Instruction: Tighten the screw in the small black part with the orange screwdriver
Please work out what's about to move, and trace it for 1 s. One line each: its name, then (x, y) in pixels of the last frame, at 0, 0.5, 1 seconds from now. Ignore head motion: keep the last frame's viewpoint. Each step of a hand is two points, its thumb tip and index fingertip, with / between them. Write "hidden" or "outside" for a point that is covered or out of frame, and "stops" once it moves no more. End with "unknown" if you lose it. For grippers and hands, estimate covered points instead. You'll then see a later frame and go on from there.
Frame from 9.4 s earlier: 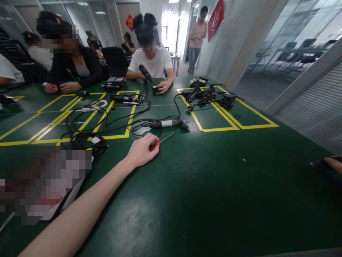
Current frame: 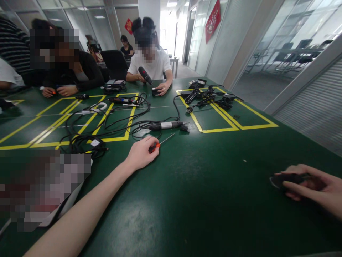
small black part with round base: (284, 180) (187, 167) (172, 162)
right hand: (277, 178)/(279, 174) (184, 176)/(185, 166) (175, 167)/(172, 151)

